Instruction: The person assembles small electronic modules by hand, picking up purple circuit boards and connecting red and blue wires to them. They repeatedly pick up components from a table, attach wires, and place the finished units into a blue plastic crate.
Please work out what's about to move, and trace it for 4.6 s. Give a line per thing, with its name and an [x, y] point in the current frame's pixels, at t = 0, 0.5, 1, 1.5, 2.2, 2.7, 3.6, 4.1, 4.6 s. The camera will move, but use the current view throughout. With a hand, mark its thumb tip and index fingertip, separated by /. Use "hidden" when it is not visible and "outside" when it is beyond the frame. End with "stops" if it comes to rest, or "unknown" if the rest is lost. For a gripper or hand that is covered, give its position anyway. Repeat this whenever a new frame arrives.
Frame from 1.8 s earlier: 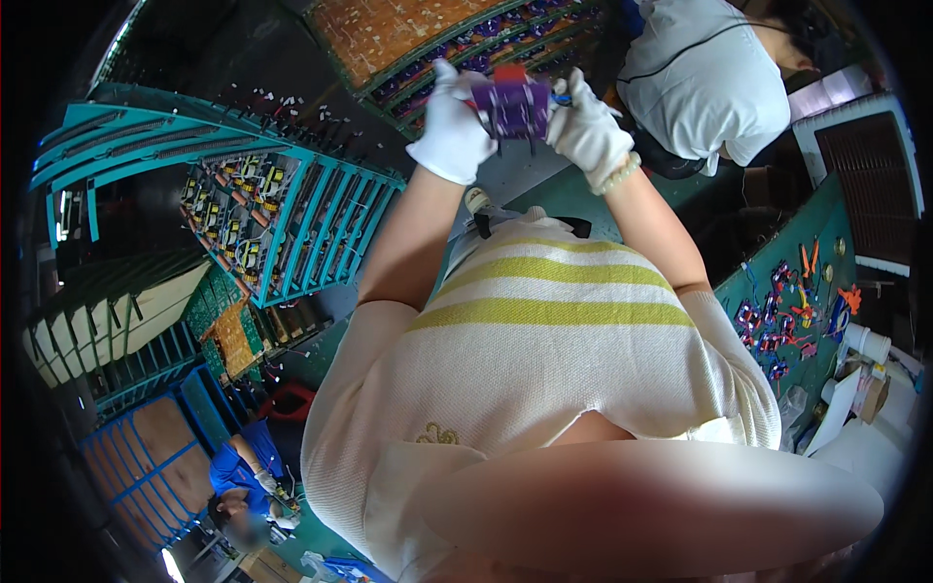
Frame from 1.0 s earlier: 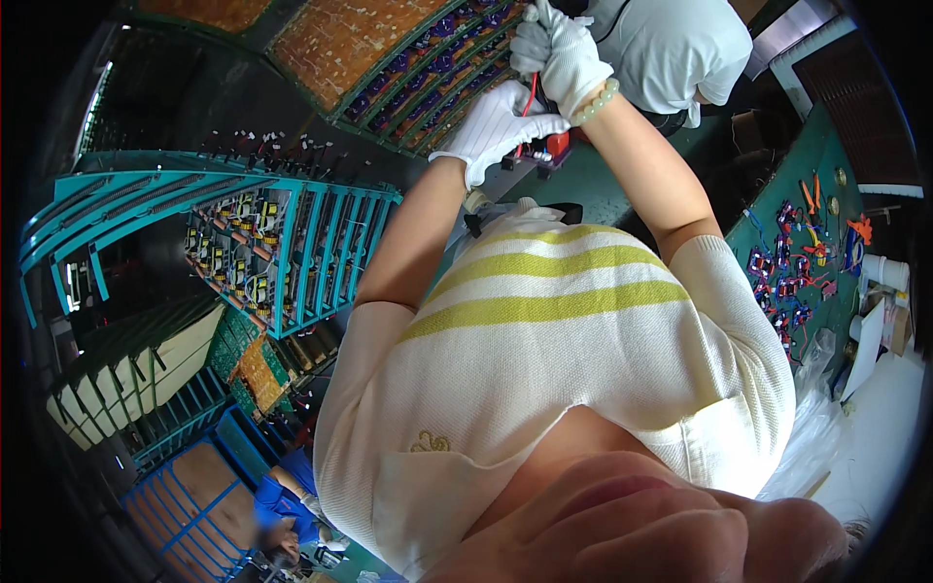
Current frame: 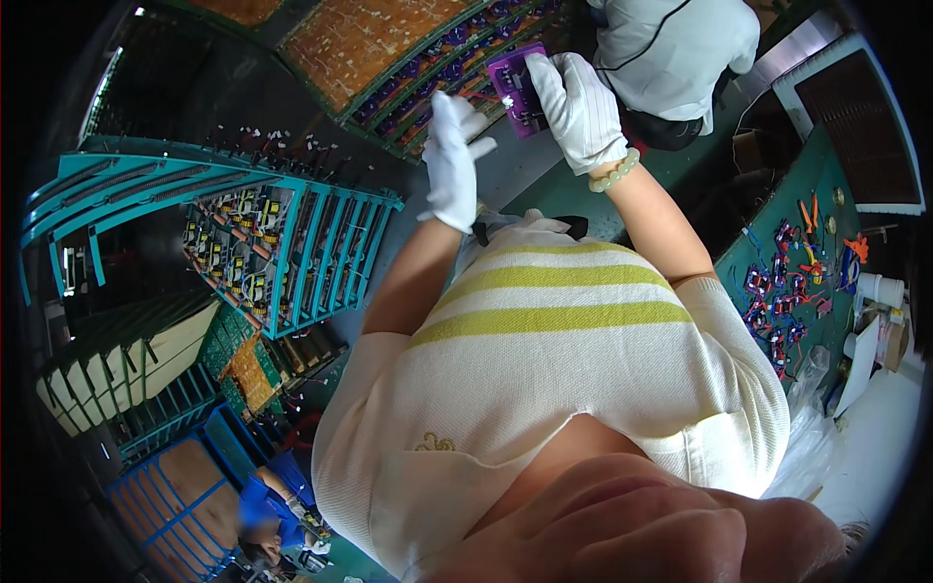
purple circuit board with wires: [522, 90] [509, 111] [511, 119] [506, 106] [506, 95] [524, 89] [573, 25] [783, 167] [790, 211]
left hand: [441, 97]/[459, 98] [461, 92]/[480, 80] [448, 95]/[471, 88] [511, 107]/[495, 95] [476, 90]/[479, 73] [488, 70]/[501, 54] [555, 28]/[575, 30] [586, 66]/[605, 91] [587, 117]/[592, 114]
right hand: [530, 74]/[550, 68] [542, 94]/[531, 73] [554, 103]/[538, 76] [544, 94]/[537, 65] [540, 80]/[524, 74] [556, 83]/[542, 73] [596, 82]/[606, 90] [786, 179]/[781, 183] [801, 215]/[799, 223]

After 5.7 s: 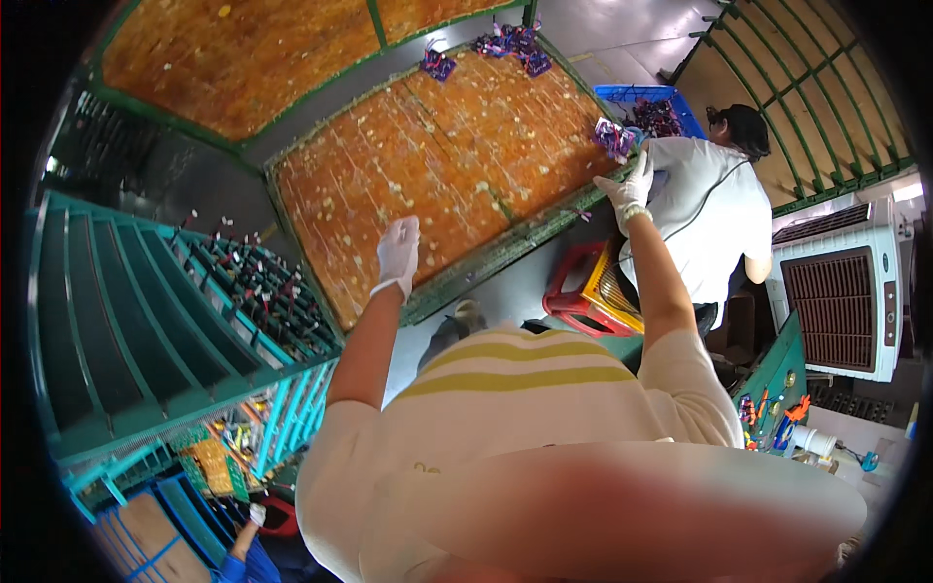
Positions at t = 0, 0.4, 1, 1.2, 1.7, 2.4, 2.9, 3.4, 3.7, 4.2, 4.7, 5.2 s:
purple circuit board with wires: [615, 138] [615, 138] [615, 138] [615, 138] [529, 138] [425, 253] [437, 272] [375, 339] [461, 358] [487, 440] [401, 461] [357, 479]
purple circuit board with wires: [436, 64] [436, 64] [436, 64] [450, 71] [452, 165] [389, 273] [400, 279] [393, 285] stops
purple circuit board with wires: [535, 61] [535, 61] [535, 38] [520, 37] [512, 90] [395, 222] stops
purple circuit board with wires: [491, 45] [491, 45] [491, 45] [491, 52] [471, 128] [357, 235] [346, 252] stops
purple circuit board with wires: [516, 38] [516, 38] [526, 32] [509, 34] [486, 77] [345, 206] stops
left hand: [414, 221]/[413, 224] [398, 211]/[401, 213] [478, 59]/[443, 32] [513, 66]/[504, 51] [456, 86]/[458, 108] [327, 235]/[328, 241] [354, 269]/[347, 269] [374, 394]/[357, 344] [455, 443]/[436, 427] [467, 476]/[486, 461] [407, 497]/[387, 491] [361, 540]/[361, 547]
right hand: [597, 180]/[645, 150] [564, 82]/[558, 91] [524, 35]/[527, 38] [509, 35]/[511, 39] [512, 70]/[507, 80] [392, 223]/[413, 192] [440, 251]/[430, 240] [520, 345]/[410, 341] [501, 439]/[478, 426] [472, 473]/[447, 465] [405, 489]/[393, 484] [413, 548]/[398, 544]

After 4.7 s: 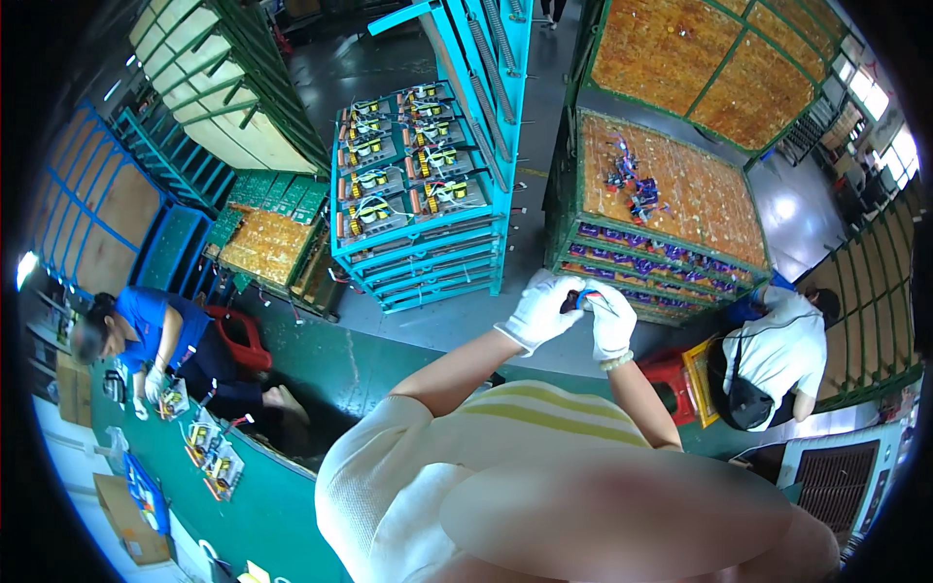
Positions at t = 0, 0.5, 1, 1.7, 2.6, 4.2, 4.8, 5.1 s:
purple circuit board with wires: [577, 299] [533, 280] [501, 355] [491, 288] [478, 325] [474, 270] [474, 283] [465, 276]
left hand: [578, 316]/[579, 290] [512, 310]/[513, 311] [510, 336]/[506, 336] [472, 252]/[480, 265] [462, 247]/[474, 275] [476, 259]/[473, 254] [439, 262]/[449, 257] [431, 258]/[442, 250]
right hand: [592, 301]/[592, 286] [537, 367]/[519, 357] [562, 305]/[558, 289] [607, 248]/[566, 217] [537, 249]/[545, 282] [475, 298]/[498, 264] [503, 262]/[499, 255] [499, 253]/[492, 248]

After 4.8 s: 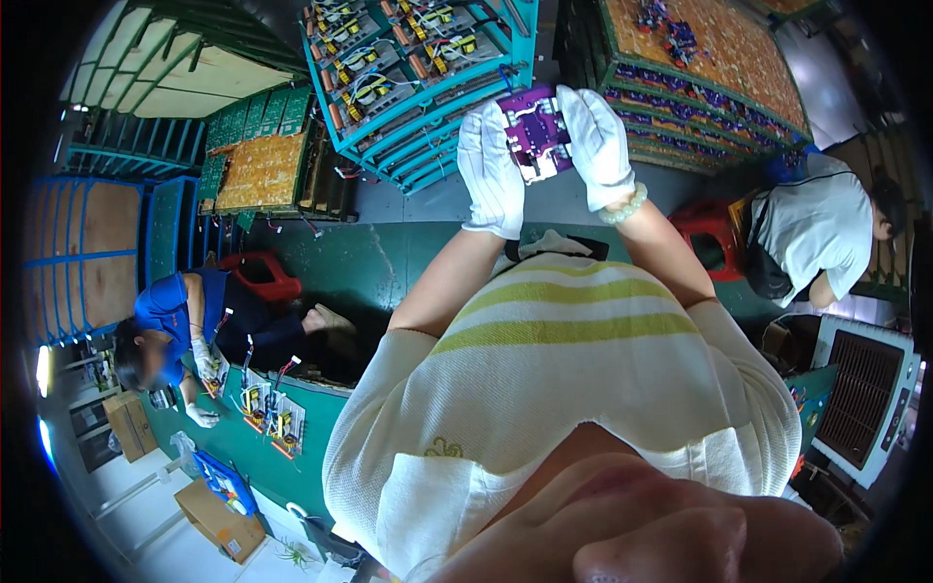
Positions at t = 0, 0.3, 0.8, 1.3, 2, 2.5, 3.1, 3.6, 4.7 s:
purple circuit board with wires: [538, 134] [526, 127] [487, 123] [472, 124] [489, 124] [498, 109] [650, 173] [777, 330] [757, 405]
left hand: [490, 114]/[499, 107] [479, 111]/[489, 99] [468, 122]/[485, 121] [440, 131]/[458, 124] [463, 113]/[480, 104] [457, 107]/[471, 94] [538, 164]/[555, 181] [606, 192]/[617, 204] [644, 227]/[652, 238]
right hand: [570, 105]/[561, 98] [562, 95]/[551, 90] [513, 98]/[508, 96] [508, 101]/[499, 101] [510, 126]/[496, 128] [546, 139]/[548, 148] [688, 177]/[683, 177] [784, 333]/[774, 327] [761, 413]/[761, 410]

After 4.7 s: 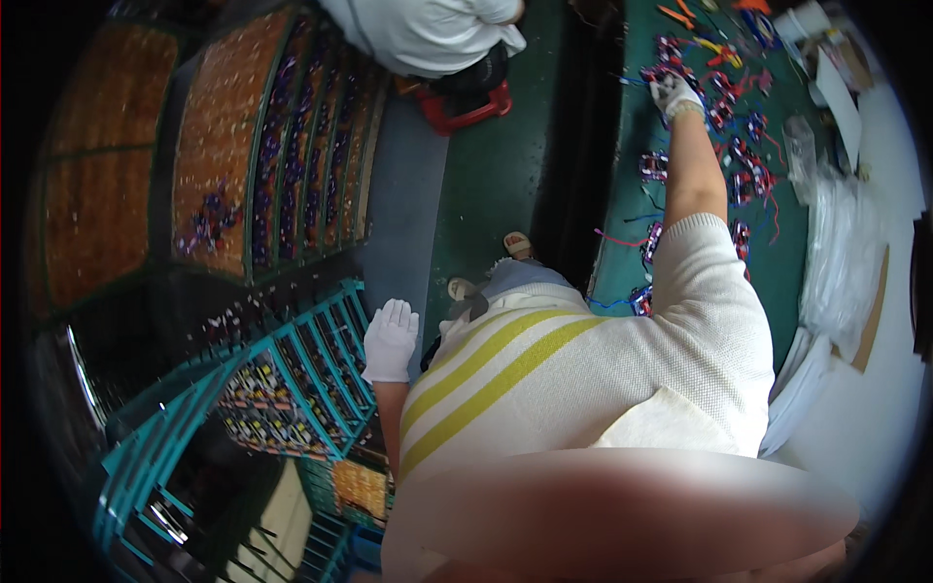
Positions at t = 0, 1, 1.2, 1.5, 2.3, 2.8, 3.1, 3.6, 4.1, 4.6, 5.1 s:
purple circuit board with wires: hidden [230, 207] [230, 207] [230, 207] [230, 207] [233, 196] [209, 281] [301, 503] [359, 531] stops
purple circuit board with wires: [217, 194] [217, 194] [217, 194] [221, 181] [205, 172] stops
left hand: [375, 309]/[387, 300] [325, 398]/[326, 385] [330, 414]/[332, 375] [312, 393]/[315, 350] [361, 432]/[359, 402] [386, 414]/[378, 390] [315, 402]/[323, 393] [315, 461]/[285, 475] [345, 513]/[333, 507] [353, 519]/[343, 532] [356, 517]/[348, 526]
right hand: [676, 76]/[672, 76] [268, 231]/[256, 222] [212, 188]/[220, 198] [217, 172]/[218, 182] [214, 187]/[217, 173] [254, 175]/[257, 148] [214, 229]/[225, 235] [289, 442]/[313, 454] [303, 488]/[312, 503] [336, 517]/[326, 518] [335, 497]/[334, 500]

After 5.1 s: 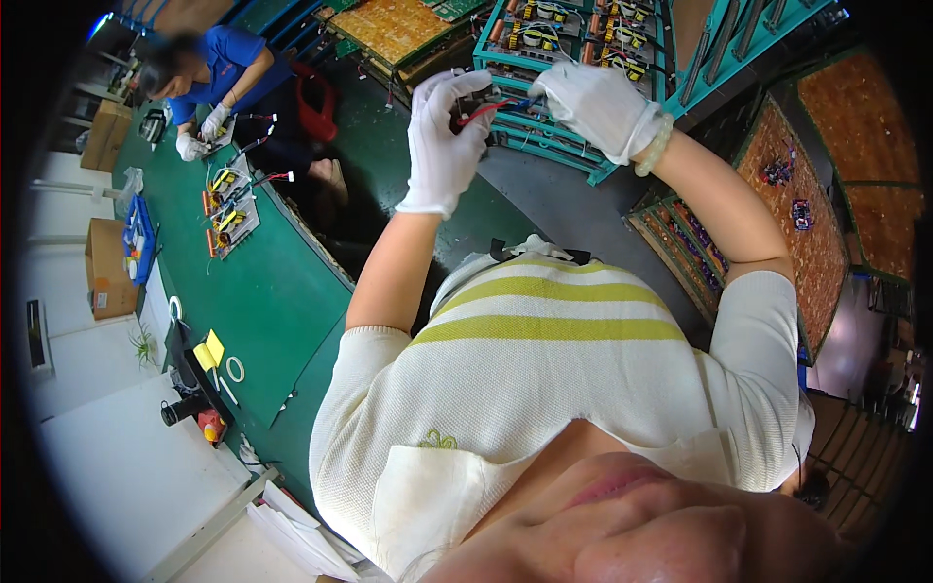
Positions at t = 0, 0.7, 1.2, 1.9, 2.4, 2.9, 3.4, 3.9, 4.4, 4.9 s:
purple circuit board with wires: [472, 111] [466, 138] [459, 144] [436, 152] [511, 171] [473, 162] [496, 154] [502, 152] [518, 118] [513, 125]
left hand: [494, 113]/[485, 82] [489, 97]/[489, 112] [464, 149]/[471, 146] [407, 129]/[446, 118] [491, 143]/[517, 134] [486, 147]/[494, 137] [528, 151]/[523, 151] [528, 141]/[540, 128] [483, 106]/[488, 114] [479, 106]/[489, 118]
right hand: [549, 110]/[540, 99] [564, 149]/[545, 145] [552, 185]/[559, 174] [552, 159]/[537, 147] [536, 94]/[518, 79] [515, 116]/[512, 83] [499, 129]/[524, 131] [522, 121]/[506, 114] [533, 96]/[544, 102] [545, 104]/[540, 96]

